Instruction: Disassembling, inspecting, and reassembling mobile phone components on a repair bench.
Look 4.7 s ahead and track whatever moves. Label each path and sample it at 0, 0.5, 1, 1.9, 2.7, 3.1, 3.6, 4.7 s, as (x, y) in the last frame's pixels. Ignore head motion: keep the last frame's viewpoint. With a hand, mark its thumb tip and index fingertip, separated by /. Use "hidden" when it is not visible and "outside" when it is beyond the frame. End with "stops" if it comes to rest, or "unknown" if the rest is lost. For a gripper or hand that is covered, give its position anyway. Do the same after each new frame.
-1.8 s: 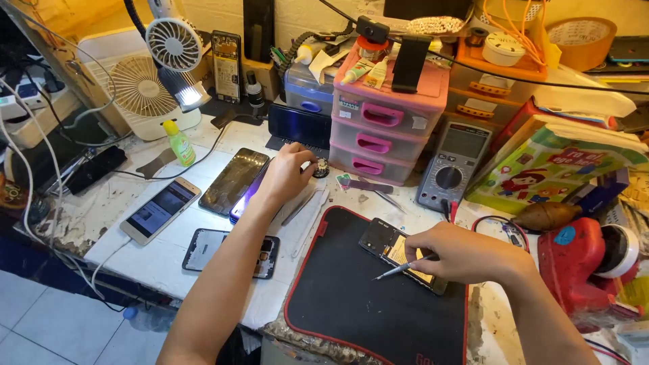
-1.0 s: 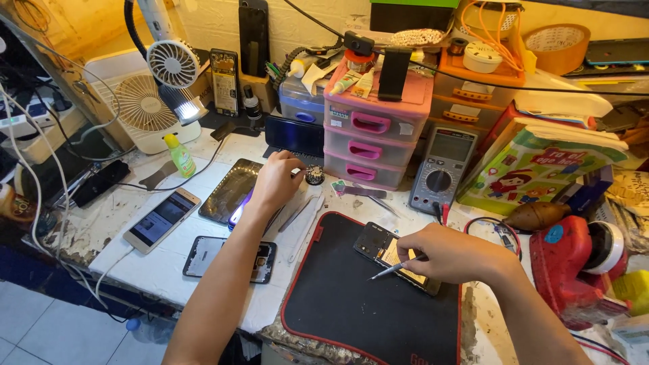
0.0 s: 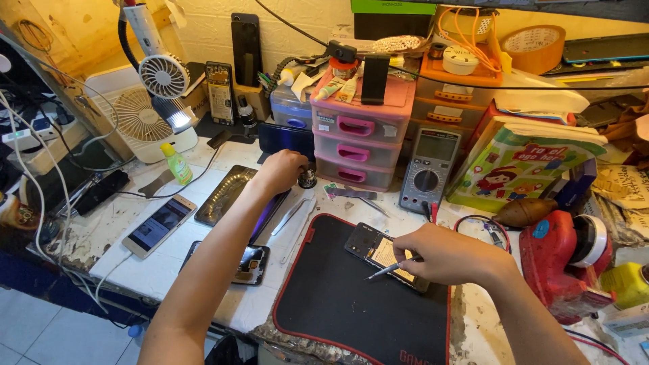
silver precision screwdriver: (391, 268) (393, 270) (391, 271) (368, 254) (374, 252) (373, 253) hidden (336, 216)
left hand: (298, 169)/(305, 169) (304, 166)/(305, 168) (326, 219)/(323, 222) (325, 223)/(324, 224) (321, 227)/(319, 226) (304, 174)/(306, 174) (326, 173)/(326, 176) (320, 185)/(322, 185)
right hand: (400, 265)/(402, 267) (402, 267)/(404, 271) (400, 268)/(403, 271) (368, 258)/(361, 252) (375, 262)/(373, 255) (373, 261)/(372, 251) (366, 258)/(369, 245) (328, 220)/(334, 208)

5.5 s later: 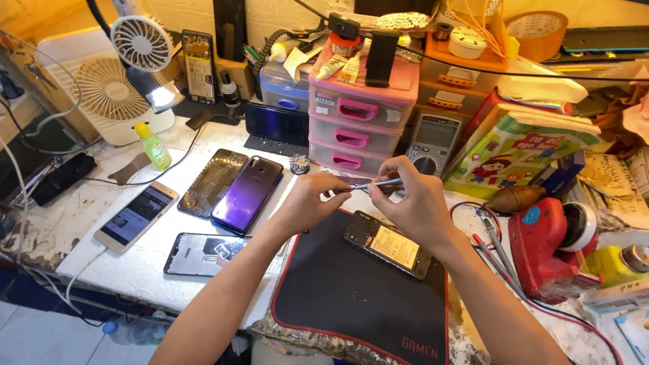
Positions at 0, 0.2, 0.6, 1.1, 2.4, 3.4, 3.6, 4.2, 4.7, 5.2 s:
silver precision screwdriver: (380, 184) (385, 181) (391, 177) (390, 178) (390, 184) (372, 211) (372, 211) hidden hidden hidden
left hand: (348, 196)/(352, 190) (348, 192)/(353, 186) (350, 191)/(354, 185) (352, 191)/(356, 187) (353, 198)/(358, 195) (360, 227)/(367, 226) (358, 226)/(365, 227) (358, 225)/(366, 227) (336, 197)/(341, 198) (314, 209)/(316, 209)
right hand: (371, 191)/(380, 176) (374, 186)/(386, 172) (381, 184)/(396, 168) (382, 186)/(396, 168) (382, 191)/(391, 172) (368, 224)/(367, 208) (366, 223)/(365, 209) (363, 222)/(368, 211) (362, 224)/(369, 207) (365, 224)/(363, 210)

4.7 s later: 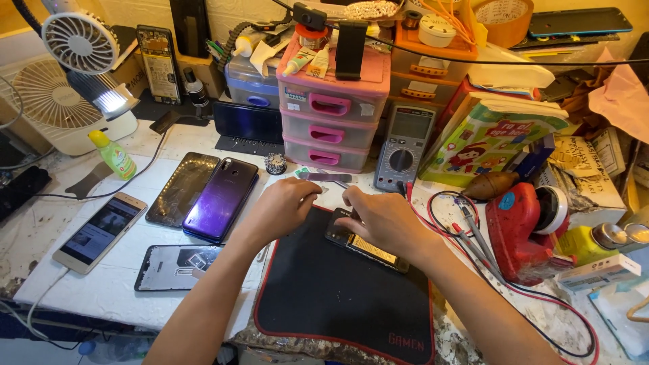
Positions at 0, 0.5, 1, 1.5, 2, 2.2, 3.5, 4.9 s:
silver precision screwdriver: hidden hidden (351, 211) (350, 210) (348, 210) (349, 209) (353, 204) (365, 196)
left hand: (314, 196)/(319, 196) (293, 209)/(295, 209) (296, 212)/(297, 213) (297, 213)/(299, 214) (318, 214)/(317, 214) (323, 215)/(321, 217) (329, 221)/(327, 223) (327, 213)/(331, 213)
right hand: (341, 222)/(348, 204) (345, 222)/(342, 208) (344, 222)/(343, 205) (342, 224)/(342, 203) (344, 222)/(341, 204) (343, 221)/(344, 204) (343, 215)/(346, 196) (357, 205)/(355, 186)

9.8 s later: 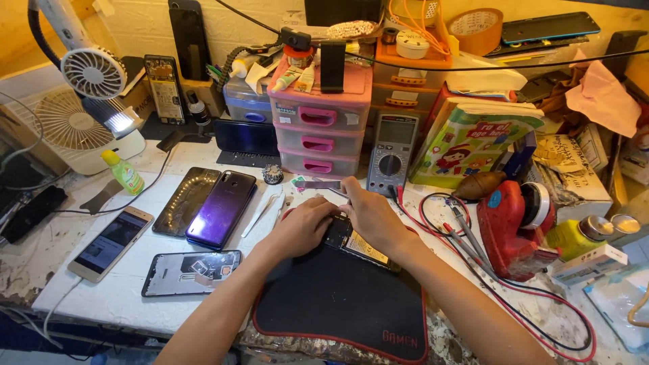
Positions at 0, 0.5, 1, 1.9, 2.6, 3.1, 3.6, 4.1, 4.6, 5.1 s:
silver precision screwdriver: (334, 196) (334, 196) (334, 195) (330, 201) (323, 208) stops
black phone with exposed battery: (361, 245) (361, 245) (361, 245) (361, 245) (348, 239) (347, 215) (339, 204) (329, 214) (326, 217) (325, 219)
purple phone back cover: (221, 207) (221, 207) (221, 207) (221, 207) (221, 207) (221, 207) (221, 207) (221, 207) (214, 211) (230, 192)
left hand: (328, 221)/(336, 217) (334, 220)/(339, 207) (316, 199)/(321, 197) (313, 195)/(315, 167) (308, 194)/(312, 172) (301, 181)/(313, 171) (326, 203)/(335, 204) (318, 208)/(295, 218) (256, 207)/(230, 170) (245, 213)/(216, 159)
right hand: (341, 208)/(342, 195) (337, 207)/(337, 195) (343, 201)/(341, 197) (359, 203)/(357, 199) (357, 265)/(342, 202) (351, 211)/(348, 200) (347, 199)/(341, 181) (326, 225)/(321, 229) (318, 225)/(318, 235) (318, 226)/(315, 235)

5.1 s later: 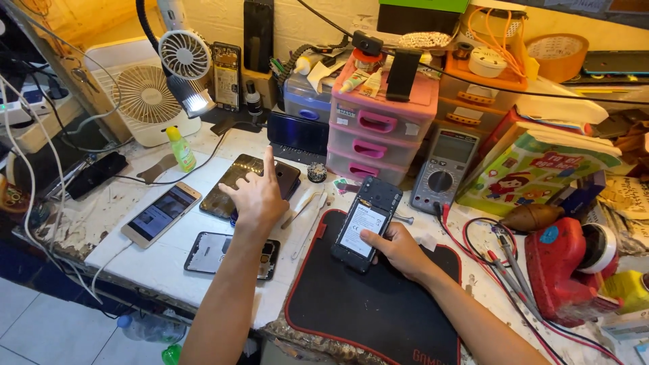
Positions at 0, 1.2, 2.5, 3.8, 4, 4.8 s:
black phone with exposed battery: (366, 224) (375, 231) (354, 199) (361, 252) (366, 271) (364, 243)
purple phone back cover: (276, 182) (371, 218) (353, 191) (361, 248) (367, 267) (365, 239)
left hand: (286, 205)/(268, 148) (367, 218)/(359, 173) (331, 181)/(340, 184) (365, 217)/(371, 225) (375, 235)/(382, 241) (360, 207)/(365, 218)
right hand: (360, 231)/(354, 238) (358, 242)/(362, 248) (378, 217)/(364, 246) (407, 202)/(400, 228) (392, 217)/(392, 236) (409, 198)/(403, 224)

